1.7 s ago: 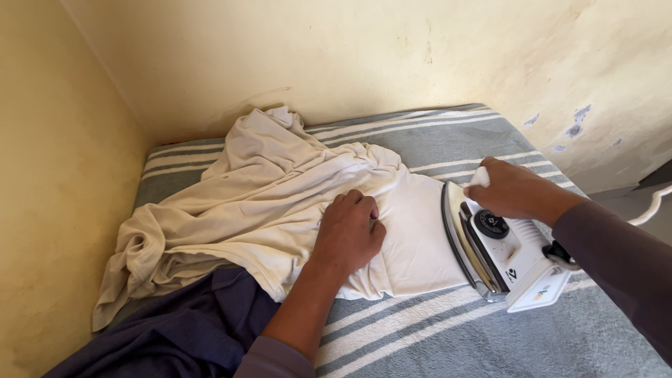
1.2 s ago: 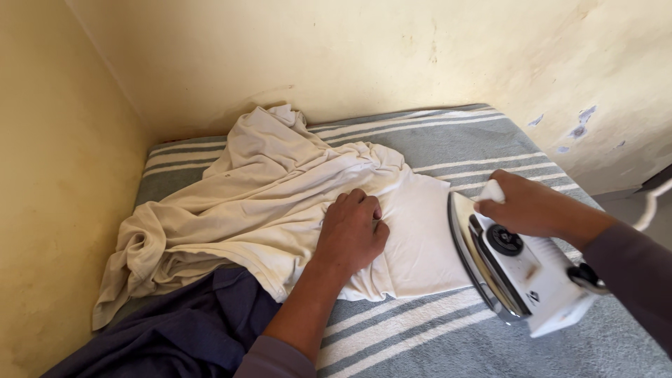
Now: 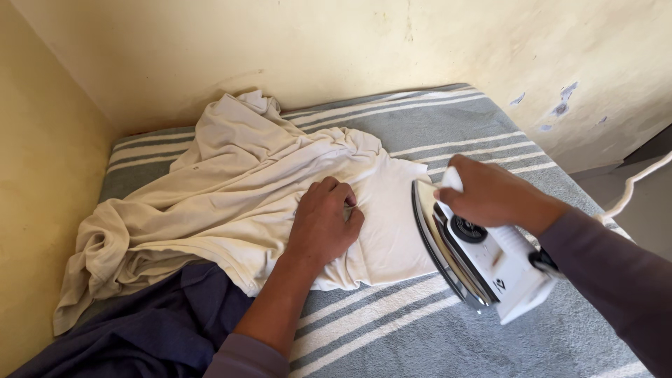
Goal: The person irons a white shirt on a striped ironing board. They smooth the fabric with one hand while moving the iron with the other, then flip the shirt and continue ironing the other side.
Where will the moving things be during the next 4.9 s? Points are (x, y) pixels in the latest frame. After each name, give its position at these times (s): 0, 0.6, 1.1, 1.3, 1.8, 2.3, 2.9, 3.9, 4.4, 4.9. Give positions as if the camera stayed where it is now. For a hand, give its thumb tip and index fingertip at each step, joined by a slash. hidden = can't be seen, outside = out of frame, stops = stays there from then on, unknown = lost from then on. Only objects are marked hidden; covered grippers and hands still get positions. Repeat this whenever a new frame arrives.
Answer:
white electric iron: (478, 250) (462, 225) (456, 208) (458, 203) (445, 206) (440, 215) (435, 246) (413, 216) (406, 176) (408, 170)
left hand: (355, 211)/(351, 205) (355, 211)/(350, 206) (349, 205)/(350, 203) (348, 204)/(350, 200) (347, 205)/(348, 199) (358, 208)/(353, 200) (365, 303)/(366, 201) (365, 303)/(363, 197) (364, 302)/(361, 196) (361, 293)/(359, 197)
right hand: (440, 194)/(453, 181) (422, 172)/(440, 152) (432, 203)/(424, 173) (413, 210)/(427, 180) (416, 192)/(423, 189) (420, 218)/(432, 219) (435, 270)/(445, 269) (415, 228)/(422, 225) (398, 181)/(401, 172) (390, 173)/(400, 166)

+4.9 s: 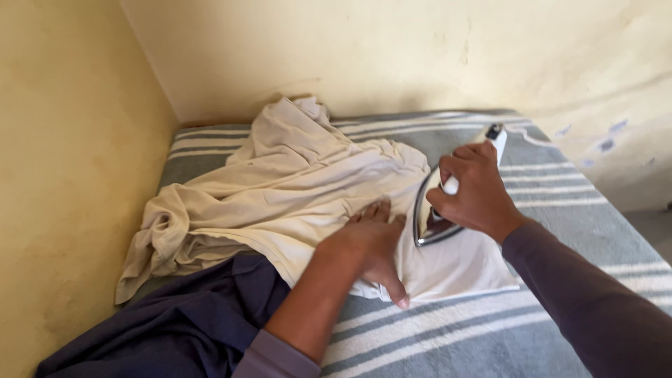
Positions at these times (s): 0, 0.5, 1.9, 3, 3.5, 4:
white electric iron: (458, 191) (450, 205) (431, 236) (433, 237) (439, 223) (449, 209)
left hand: (396, 310)/(401, 212) (384, 293)/(391, 227) (343, 274)/(350, 263) (345, 278)/(341, 269) (345, 277)/(343, 267) (358, 283)/(348, 265)
right hand: (437, 192)/(449, 185) (438, 201)/(451, 203) (417, 235)/(432, 239) (413, 222)/(424, 229) (421, 209)/(430, 214) (432, 198)/(442, 202)

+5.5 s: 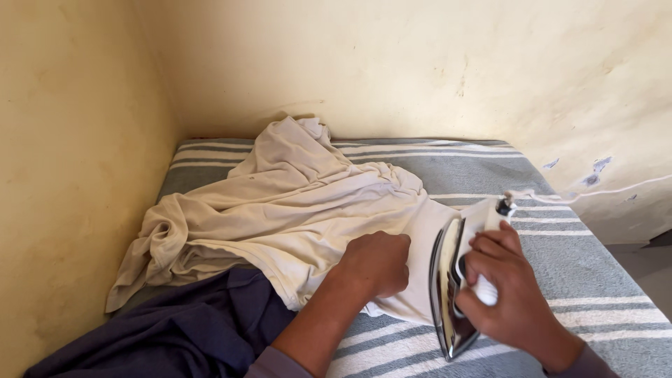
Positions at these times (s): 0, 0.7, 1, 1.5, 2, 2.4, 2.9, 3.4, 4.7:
white electric iron: (467, 275) (479, 254) (486, 229) (489, 216) (489, 234) (498, 259) (514, 293) (511, 295) (484, 225)
left hand: (394, 267)/(397, 260) (394, 269)/(398, 260) (396, 269)/(398, 261) (398, 268)/(399, 260) (429, 264)/(434, 247) (452, 295)/(439, 248) (467, 330)/(440, 249) (455, 296)/(440, 246) (415, 259)/(400, 222)
right hand: (467, 290)/(482, 286) (478, 264)/(490, 256) (480, 236)/(480, 209) (484, 223)/(481, 191) (496, 244)/(485, 215) (515, 279)/(499, 251) (537, 327)/(523, 299) (537, 328)/(522, 299) (476, 225)/(481, 211)

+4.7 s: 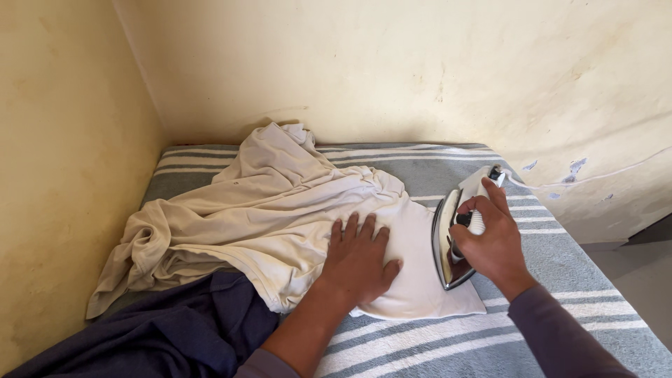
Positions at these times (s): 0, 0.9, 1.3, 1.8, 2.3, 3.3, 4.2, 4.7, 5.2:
white electric iron: (465, 228) (462, 250) (461, 272) (462, 274) (465, 260) (470, 274) (466, 302) (465, 316) (465, 328)
left hand: (399, 263)/(384, 226) (398, 266)/(384, 228) (398, 267)/(384, 229) (399, 267)/(385, 229) (401, 268)/(386, 229) (384, 255)/(383, 232) (380, 249)/(382, 230) (377, 249)/(381, 230) (380, 271)/(377, 233)
right hand: (457, 228)/(462, 214) (452, 252)/(463, 234) (454, 284)/(461, 268) (458, 282)/(465, 266) (443, 271)/(458, 238) (421, 248)/(451, 239) (413, 282)/(448, 279) (413, 308)/(445, 296) (418, 324)/(447, 308)

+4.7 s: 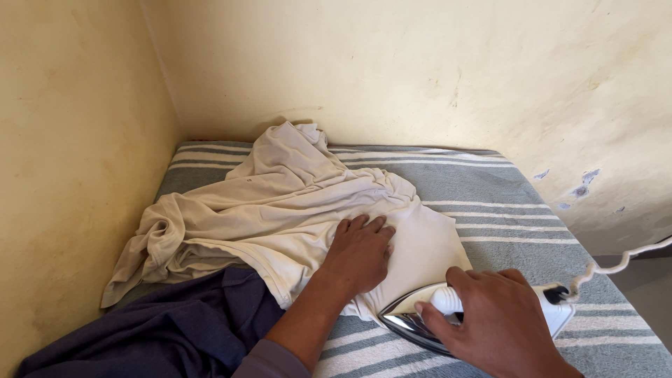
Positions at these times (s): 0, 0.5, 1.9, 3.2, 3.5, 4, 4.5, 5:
white electric iron: (475, 318) (474, 330) (495, 291) (500, 249) (503, 244) (502, 243) (503, 248) (510, 260)
left hand: (387, 249)/(392, 230) (390, 271)/(388, 232) (421, 295)/(413, 230) (486, 343)/(452, 272) (491, 354)/(456, 273) (484, 359)/(466, 292) (485, 343)/(487, 313) (505, 361)/(502, 343)
right hand: (423, 308)/(455, 297) (427, 324)/(457, 309) (437, 262)/(472, 253) (456, 216)/(492, 213) (460, 209)/(495, 207) (458, 208)/(492, 205) (464, 220)/(493, 217) (466, 236)/(492, 229)

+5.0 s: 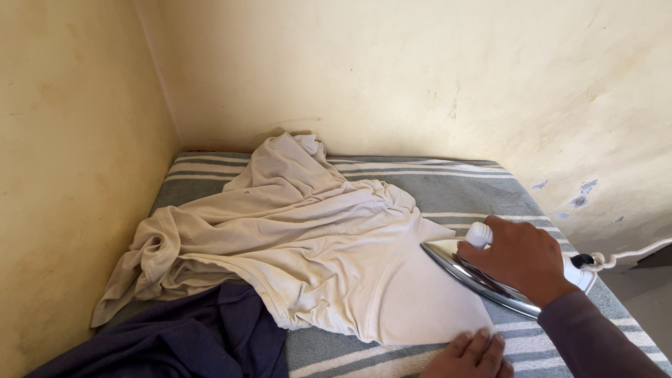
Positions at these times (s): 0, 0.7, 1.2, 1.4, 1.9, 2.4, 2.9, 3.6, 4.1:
white electric iron: (505, 273) (511, 292) (507, 309) (512, 320) (517, 349) (535, 376) (472, 290) (466, 318) (470, 338)
left hand: (502, 376)/(498, 357) (375, 293)/(364, 277) (357, 290)/(353, 272) (349, 285)/(351, 273) (347, 284)/(349, 275) (352, 287)/(352, 276) (351, 286)/(350, 281) (360, 287)/(356, 273) (360, 293)/(357, 276)
right hand: (461, 249)/(487, 242) (465, 272)/(493, 271) (457, 288)/(489, 287) (459, 304)/(492, 299) (469, 341)/(497, 336) outside/(501, 354) (423, 279)/(450, 266) (415, 314)/(443, 299) (422, 335)/(450, 325)

